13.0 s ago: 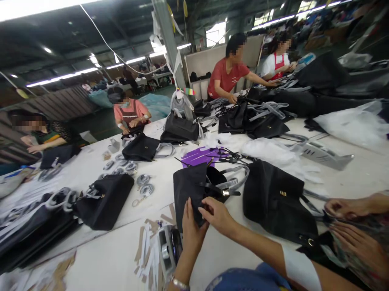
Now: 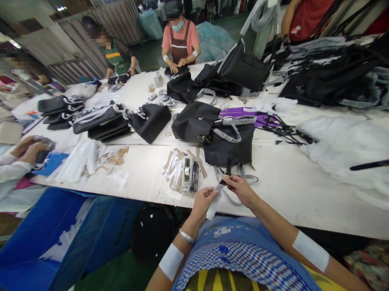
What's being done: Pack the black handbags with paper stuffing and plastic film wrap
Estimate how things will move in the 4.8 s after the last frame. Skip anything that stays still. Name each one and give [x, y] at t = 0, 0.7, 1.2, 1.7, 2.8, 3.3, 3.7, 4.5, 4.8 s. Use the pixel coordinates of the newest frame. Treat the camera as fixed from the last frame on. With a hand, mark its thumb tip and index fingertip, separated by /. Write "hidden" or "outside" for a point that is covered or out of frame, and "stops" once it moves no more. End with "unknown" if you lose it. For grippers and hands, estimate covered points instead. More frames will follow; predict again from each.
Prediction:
translucent plastic film sleeve: [214, 203] [217, 204] [217, 202] [219, 200] [220, 196] [223, 187] [224, 185] [227, 174] [228, 172]
left hand: [220, 192]/[219, 190] [226, 194]/[223, 191] [225, 191]/[222, 187] [224, 188]/[222, 185] [226, 182]/[225, 181] [227, 174]/[226, 174] [227, 170]/[227, 172] [229, 159]/[228, 163] [225, 173]/[227, 179]
right hand: [224, 178]/[223, 179] [225, 177]/[225, 181] [225, 178]/[224, 182] [225, 177]/[225, 179] [227, 169]/[227, 173] [227, 169]/[227, 172] [228, 163]/[229, 165] [226, 174]/[225, 177] [227, 171]/[227, 174]

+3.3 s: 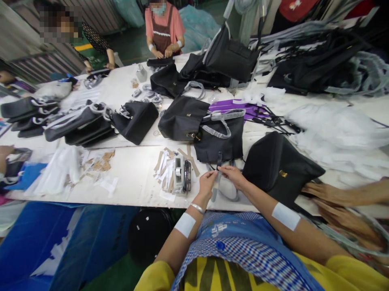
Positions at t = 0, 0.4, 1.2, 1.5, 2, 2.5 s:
translucent plastic film sleeve: [215, 186] [216, 183] [219, 172] [220, 169] [220, 164] [221, 164]
left hand: [218, 172]/[218, 172] [219, 168]/[218, 169] [220, 156]/[219, 160] [216, 171]/[219, 176] [224, 193]/[226, 197] [225, 195]/[228, 200]
right hand: [218, 168]/[219, 170] [219, 161]/[220, 162] [218, 173]/[217, 175] [218, 169]/[219, 172] [219, 157]/[220, 159] [219, 176]/[219, 177]

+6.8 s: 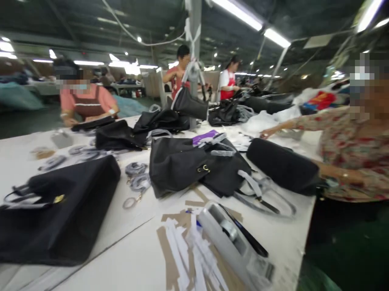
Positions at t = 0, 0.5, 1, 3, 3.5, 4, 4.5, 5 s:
black handbag with gold clasp: [58, 210] [58, 210] [58, 210] outside outside outside outside outside

